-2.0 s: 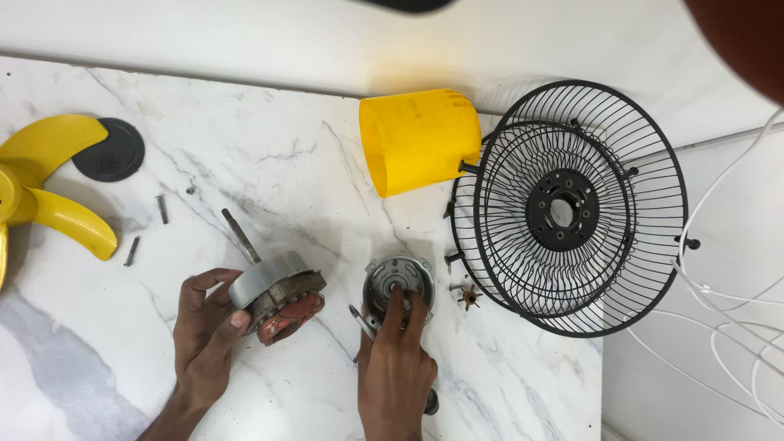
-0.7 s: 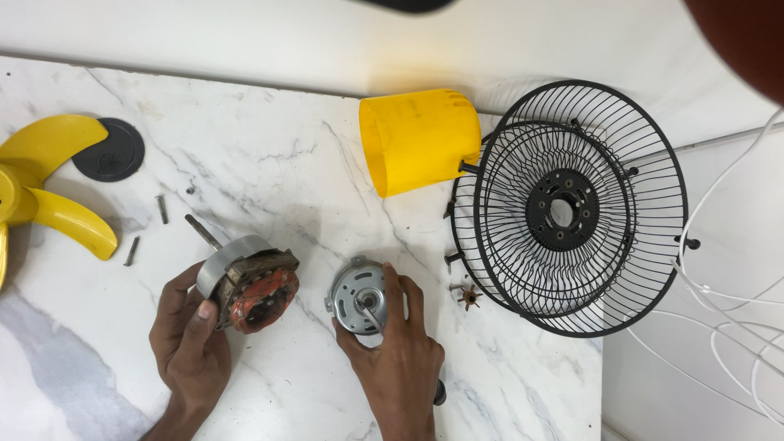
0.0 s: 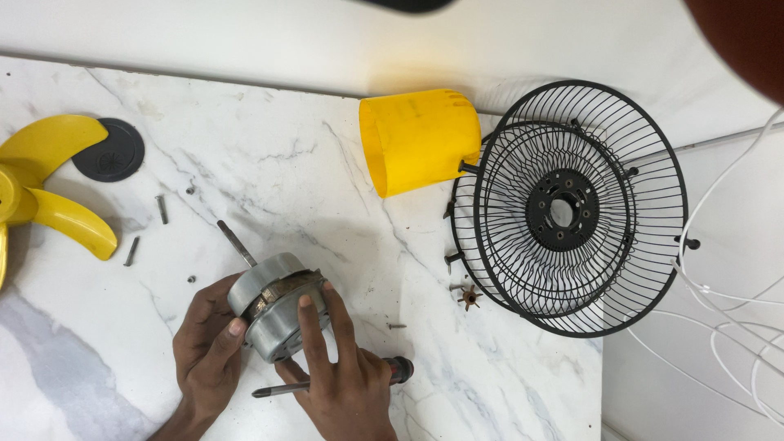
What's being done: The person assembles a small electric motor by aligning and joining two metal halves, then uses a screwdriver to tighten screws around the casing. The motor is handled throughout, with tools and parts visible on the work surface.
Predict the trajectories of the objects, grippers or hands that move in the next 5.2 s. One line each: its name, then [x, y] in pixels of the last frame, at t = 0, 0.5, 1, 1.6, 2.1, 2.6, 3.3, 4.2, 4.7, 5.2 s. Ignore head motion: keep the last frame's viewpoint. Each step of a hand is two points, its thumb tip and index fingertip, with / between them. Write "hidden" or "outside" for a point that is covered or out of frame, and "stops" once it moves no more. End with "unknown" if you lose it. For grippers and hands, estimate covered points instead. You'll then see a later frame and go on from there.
motor body with shaft: [270, 288] [264, 283] [268, 284] [279, 284] [271, 293] [292, 328] [272, 348] [269, 362] [289, 367] [261, 365]
metal motor end cover: [287, 325] [282, 328] [284, 322] [303, 317] [298, 334] [296, 323] [294, 307] [294, 313] [303, 305] [315, 313]
red and black screwdriver: [343, 380] [343, 386] [343, 380] [355, 374] [359, 405] [359, 366] [329, 375] [333, 371] [359, 360] [323, 359]
left hand: [238, 319]/[242, 279] [223, 314]/[232, 278] [232, 317]/[239, 276] [271, 340]/[249, 277] [245, 354]/[226, 282] [272, 387]/[308, 364] [271, 385]/[261, 375] [245, 415]/[247, 401] [220, 426]/[215, 359] [214, 410]/[226, 388]
right hand: [277, 354]/[311, 296] [268, 356]/[315, 299] [262, 348]/[321, 291] [271, 358]/[351, 286] [344, 354]/[359, 331] [341, 340]/[316, 310] [279, 366]/[294, 322] [291, 368]/[287, 330] [319, 364]/[309, 321] [265, 359]/[280, 337]

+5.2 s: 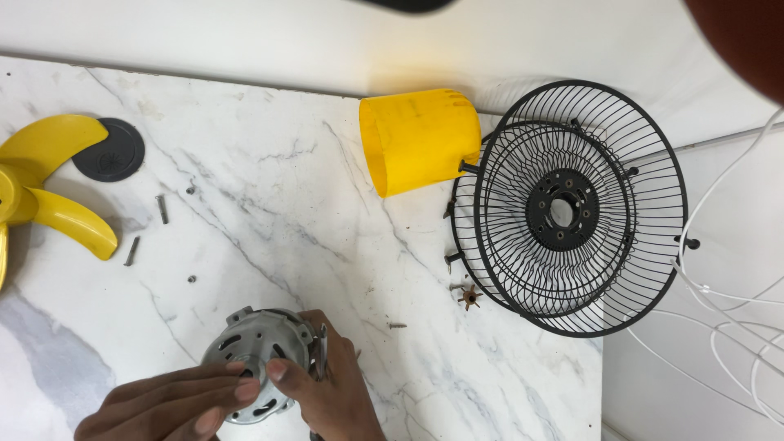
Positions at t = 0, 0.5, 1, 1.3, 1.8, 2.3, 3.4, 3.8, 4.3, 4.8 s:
motor body with shaft: [260, 364] [281, 346] [300, 344] [312, 351] [278, 361] [258, 354] [263, 381] [249, 386] [255, 336] [265, 323]
metal motor end cover: [314, 312] [327, 321] [331, 306] [316, 346] [285, 428] [256, 420] [249, 434] hidden hidden hidden
red and black screwdriver: [322, 358] [346, 343] [361, 355] [361, 378] [361, 370] [366, 401] [360, 413] [384, 365] [383, 370] [384, 360]
left hand: [213, 409]/[225, 386] [196, 421]/[199, 378] [274, 387]/[262, 348] [284, 413]/[291, 350] [253, 403]/[249, 337] [264, 402]/[225, 309] [238, 405]/[235, 330] [209, 422]/[233, 385] [202, 366]/[189, 321] [245, 334]/[231, 313]
right hand: [264, 357]/[279, 335] [281, 355]/[313, 310] [302, 352]/[323, 308] [351, 330]/[325, 321] [346, 362]/[294, 347] [295, 427]/[314, 309] [297, 392]/[309, 341] [293, 398]/[290, 377] [285, 363]/[263, 356] [273, 357]/[273, 342]

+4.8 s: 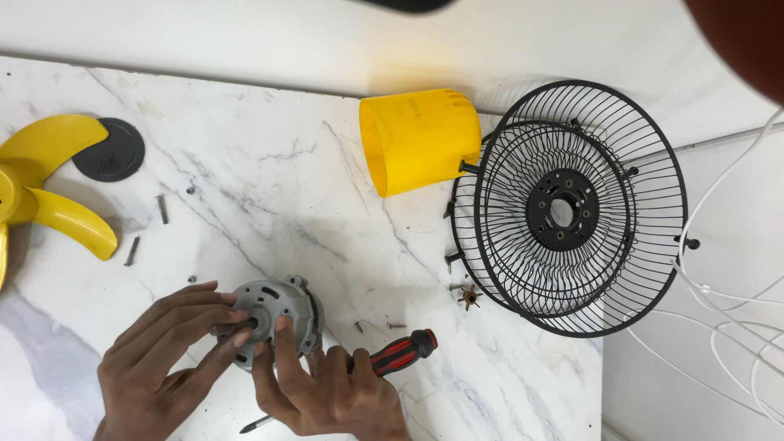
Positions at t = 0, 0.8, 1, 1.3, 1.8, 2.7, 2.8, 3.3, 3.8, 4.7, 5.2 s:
motor body with shaft: [265, 322] [277, 316] [284, 312] [277, 312] [268, 312] [273, 293] [274, 293] [274, 304] [265, 305] [284, 329] [301, 307]
metal motor end cover: hidden hidden hidden [292, 359] [292, 356] [294, 332] [291, 333] [276, 348] [268, 345] [277, 372] [282, 348]
red and black screwdriver: [385, 360] [394, 350] [399, 347] [403, 342] [411, 345] [398, 367] [400, 363] [367, 292] [356, 286] [352, 271] [352, 271]
left hand: [244, 333]/[231, 312] [244, 339]/[257, 297] [258, 331]/[265, 300] [267, 348]/[253, 305] [274, 357]/[232, 296] [278, 332]/[246, 275] [276, 334]/[248, 275] [258, 351]/[258, 284] [246, 360]/[249, 273] [269, 384]/[278, 295] [151, 266]/[156, 246]
right hand: [273, 357]/[273, 342] [301, 347]/[298, 322] [313, 339]/[304, 314] [332, 338]/[317, 311] [321, 345]/[339, 301] [369, 328]/[373, 310] [374, 325]/[377, 308] [367, 311]/[373, 286] [357, 304]/[363, 287] [297, 387]/[305, 300] [296, 354]/[324, 290]

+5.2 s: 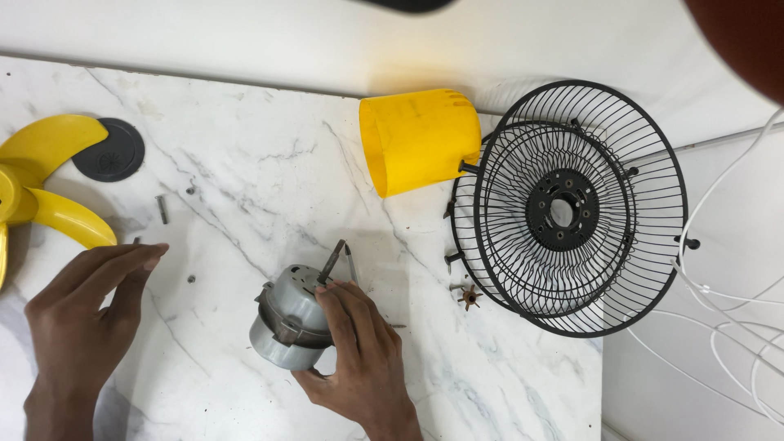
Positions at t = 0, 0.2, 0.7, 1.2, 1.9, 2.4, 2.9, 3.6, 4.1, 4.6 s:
motor body with shaft: [300, 306] [298, 305] [289, 311] [297, 308] [294, 313] [294, 313] [294, 313] [295, 313] [284, 314] [295, 312]
metal motor end cover: [282, 348] [279, 348] [279, 360] [286, 355] [291, 363] [291, 365] [294, 365] [294, 365] [300, 363] [309, 357]
long metal bolt: [162, 209] [162, 209] [182, 249] [203, 289] [267, 339] [280, 332] [284, 335] hidden hidden hidden
left hand: [151, 266]/[156, 246] [157, 252]/[171, 218] [176, 248]/[184, 225] [185, 298]/[189, 280] [249, 343]/[250, 335] [276, 331]/[265, 311] [282, 339]/[276, 319] [273, 355]/[277, 339] [276, 378]/[283, 348] [280, 370]/[302, 337]
right hand: [296, 354]/[323, 289] [290, 353]/[317, 294] [299, 359]/[296, 303] [304, 349]/[310, 299] [312, 356]/[299, 304] [310, 356]/[296, 303] [309, 360]/[296, 303] [309, 359]/[297, 304] [327, 349]/[289, 299] [340, 343]/[312, 287]

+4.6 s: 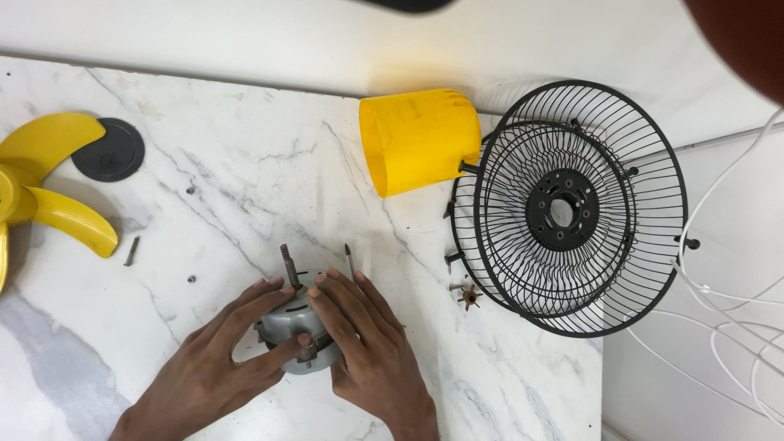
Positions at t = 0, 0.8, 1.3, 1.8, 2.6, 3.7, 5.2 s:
motor body with shaft: [296, 314] [169, 229] [131, 212] [227, 256] [251, 280] [257, 297] [254, 302]
metal motor end cover: [310, 359] [212, 261] [169, 246] [255, 291] [281, 312] [276, 334] [279, 336]
small metal nut: [191, 279] hidden hidden hidden [303, 318] stops
left hand: [281, 372]/[303, 339] [211, 292]/[144, 251] [177, 276]/[101, 230] [248, 317]/[225, 264] [278, 343]/[271, 282] [291, 353]/[276, 290] [297, 352]/[271, 293]
right hand: [342, 344]/[313, 289] [289, 318]/[284, 293] [202, 322]/[197, 292] [265, 352]/[266, 331] [317, 322]/[309, 314] [313, 320]/[307, 309] [302, 321]/[313, 315]

